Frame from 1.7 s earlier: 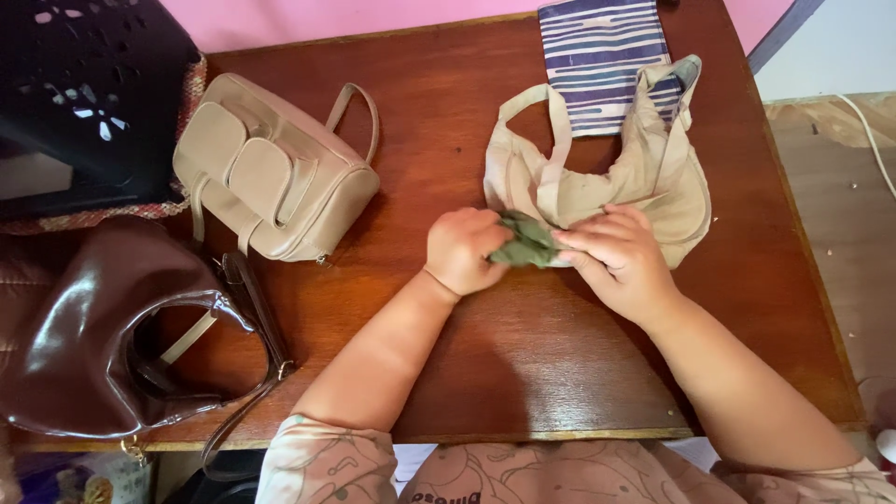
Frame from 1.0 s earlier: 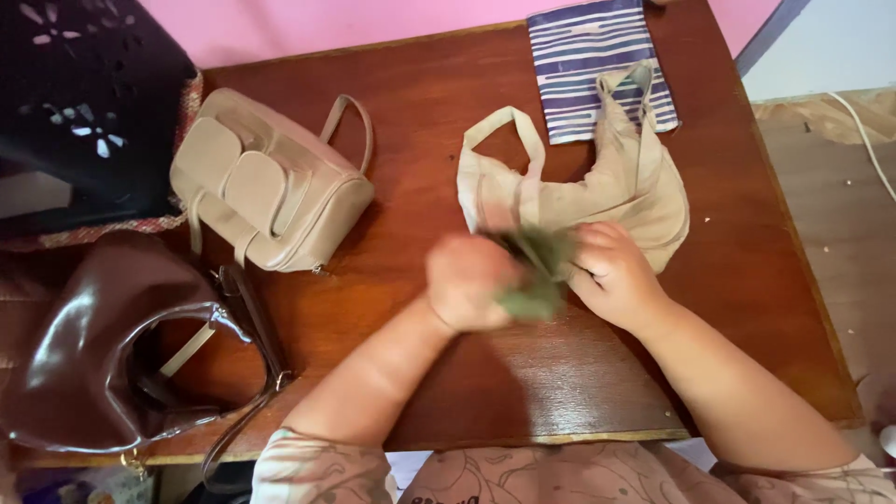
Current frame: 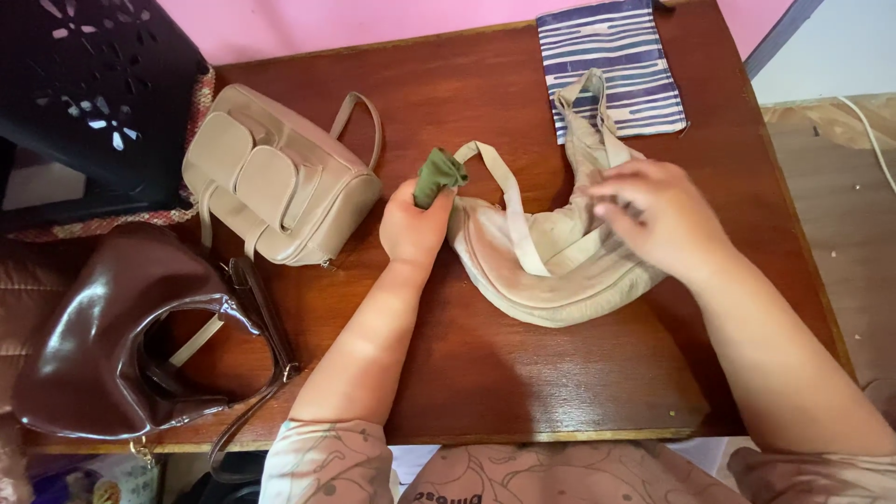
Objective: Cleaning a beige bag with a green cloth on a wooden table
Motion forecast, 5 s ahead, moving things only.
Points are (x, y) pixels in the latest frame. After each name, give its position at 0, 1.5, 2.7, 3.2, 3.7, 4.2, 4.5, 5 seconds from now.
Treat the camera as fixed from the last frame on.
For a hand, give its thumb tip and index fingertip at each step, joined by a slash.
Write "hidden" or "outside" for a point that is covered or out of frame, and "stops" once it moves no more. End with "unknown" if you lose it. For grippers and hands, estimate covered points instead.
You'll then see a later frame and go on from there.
beige fabric crescent bag: (557, 266) (568, 262) (517, 178) (513, 175) (524, 171) (542, 150) (531, 146) (552, 167)
green cloth: (438, 175) (427, 200) (460, 225) (492, 249) (483, 235) (477, 195) (494, 200) (465, 185)
left hand: (451, 190)/(439, 188) (417, 189)/(404, 184) (446, 248)/(441, 198) (490, 304)/(473, 225) (478, 266)/(476, 214) (480, 226)/(468, 178) (493, 235)/(484, 187) (464, 215)/(452, 171)
right hand: (599, 205)/(593, 188) (629, 191)/(634, 166) (527, 279)/(531, 275) (507, 296)/(515, 285) (580, 225)/(597, 230) (595, 234)/(594, 228) (527, 213)/(526, 192) (485, 229)/(477, 235)

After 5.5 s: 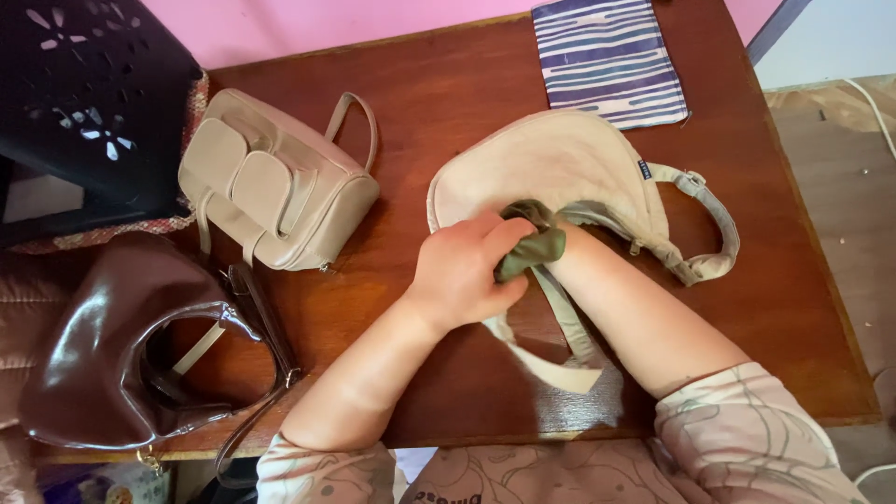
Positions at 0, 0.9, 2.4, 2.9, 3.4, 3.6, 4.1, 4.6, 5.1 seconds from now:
beige fabric crescent bag: (543, 165) (556, 157) (556, 188) (532, 162) (537, 162) (534, 156) (538, 157) (540, 168) (537, 169)
green cloth: (529, 241) (522, 241) (517, 289) hidden hidden hidden hidden (549, 244) (560, 248)
left hand: (518, 277)/(530, 232) (523, 233)/(519, 190) (529, 263)/(538, 213) (525, 241)/(531, 200) (515, 234)/(527, 204) (511, 230)/(521, 202) (516, 228)/(519, 204) (493, 219)/(505, 203) (509, 261)/(510, 207)
right hand: (487, 210)/(486, 200) (538, 270)/(538, 226) (513, 294)/(514, 272) (554, 222)/(558, 200) (536, 215)/(538, 205) (558, 217)/(551, 198) (550, 215)/(548, 200) (562, 255)/(543, 225) (572, 252)/(544, 228)

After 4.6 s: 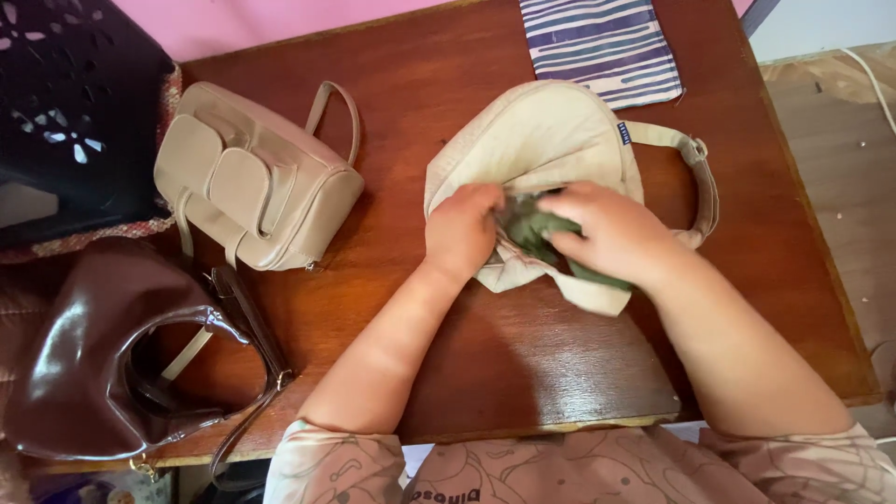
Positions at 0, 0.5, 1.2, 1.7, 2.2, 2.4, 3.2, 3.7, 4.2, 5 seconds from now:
beige fabric crescent bag: (532, 154) (530, 156) (529, 159) (531, 159) (532, 160) (531, 161) (492, 161) (484, 198) (501, 245) (498, 246)
green cloth: (543, 234) (555, 239) (545, 220) (552, 268) (545, 268) (566, 267) (578, 173) (593, 200) (595, 183) (571, 208)
left hand: (485, 209)/(498, 192) (503, 253)/(502, 196) (504, 271)/(508, 202) (502, 274)/(506, 196) (502, 278)/(508, 199) (505, 281)/(510, 198) (493, 231)/(507, 209) (513, 243)/(513, 226) (515, 213)/(507, 227) (515, 212)/(510, 220)
right hand: (557, 245)/(537, 214) (567, 242)/(538, 218) (557, 238)/(532, 207) (553, 272)/(524, 256) (543, 273)/(520, 258) (573, 270)/(546, 250) (576, 199)/(599, 153) (585, 229)/(577, 204) (588, 215)/(595, 190) (585, 221)/(570, 188)

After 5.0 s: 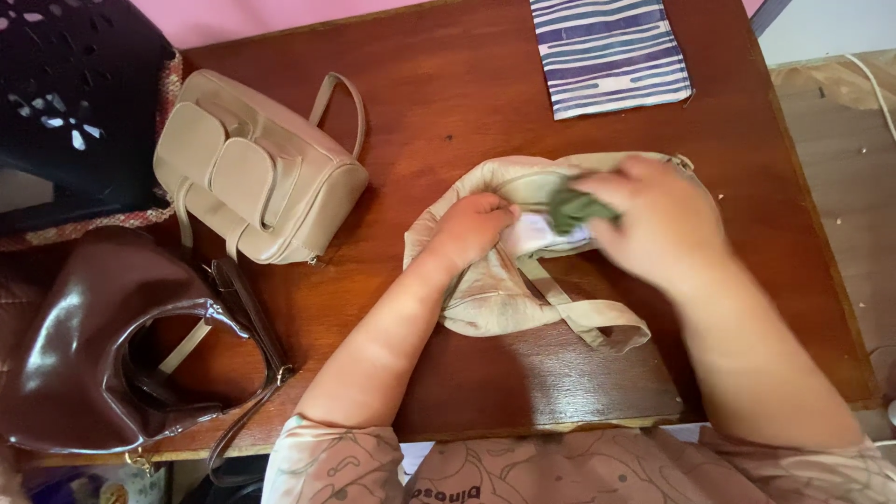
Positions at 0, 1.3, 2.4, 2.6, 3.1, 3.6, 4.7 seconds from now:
beige fabric crescent bag: (501, 245) (501, 246) (500, 241) (496, 244) (508, 178) (518, 173) (537, 154)
green cloth: (577, 207) (558, 201) (596, 230) (576, 239) (585, 212) (592, 207) (519, 243)
left hand: (519, 211)/(513, 219) (516, 212)/(517, 217) (517, 213)/(515, 216) (519, 214)/(519, 219) (518, 287)/(501, 253) (528, 269)/(510, 268) (504, 247)/(503, 250)
right hand: (591, 220)/(576, 187) (574, 218)/(554, 184) (613, 240)/(584, 216) (586, 245)/(550, 226) (594, 211)/(572, 188) (598, 206)/(578, 185) (526, 248)/(511, 243)

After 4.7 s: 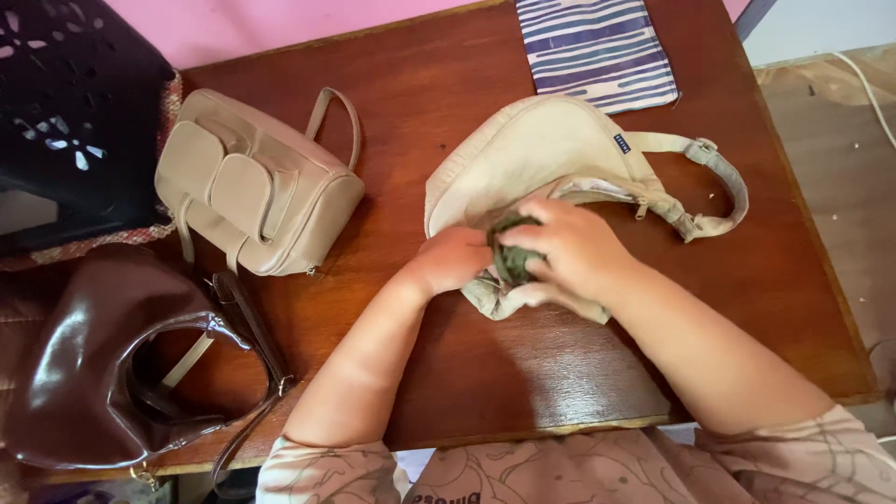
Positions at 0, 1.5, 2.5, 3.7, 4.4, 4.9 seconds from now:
green cloth: (514, 249) (535, 215) (573, 180) (575, 177) (584, 173) (541, 211)
right hand: (521, 254)/(506, 249) (547, 227)/(529, 214) (587, 195)/(570, 170) (592, 188)/(574, 168) (601, 186)/(583, 161) (557, 222)/(537, 208)

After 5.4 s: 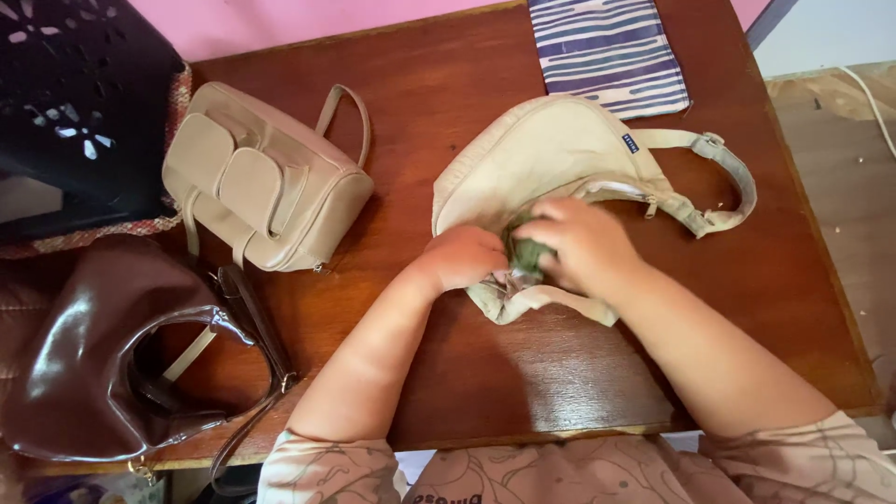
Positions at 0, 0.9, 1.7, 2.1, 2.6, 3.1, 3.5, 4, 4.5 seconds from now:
beige fabric crescent bag: (532, 160) (529, 163) (556, 141) (549, 141) stops
green cloth: (526, 249) (563, 201) (532, 258) (554, 196) (532, 222) (525, 249) (569, 188) (558, 194) (536, 218)
right hand: (538, 256)/(521, 242) (577, 214)/(561, 198) (544, 268)/(518, 248) (569, 210)/(551, 194) (549, 233)/(525, 223) (538, 257)/(515, 245) (579, 205)/(563, 179) (569, 208)/(554, 191) (552, 227)/(531, 216)

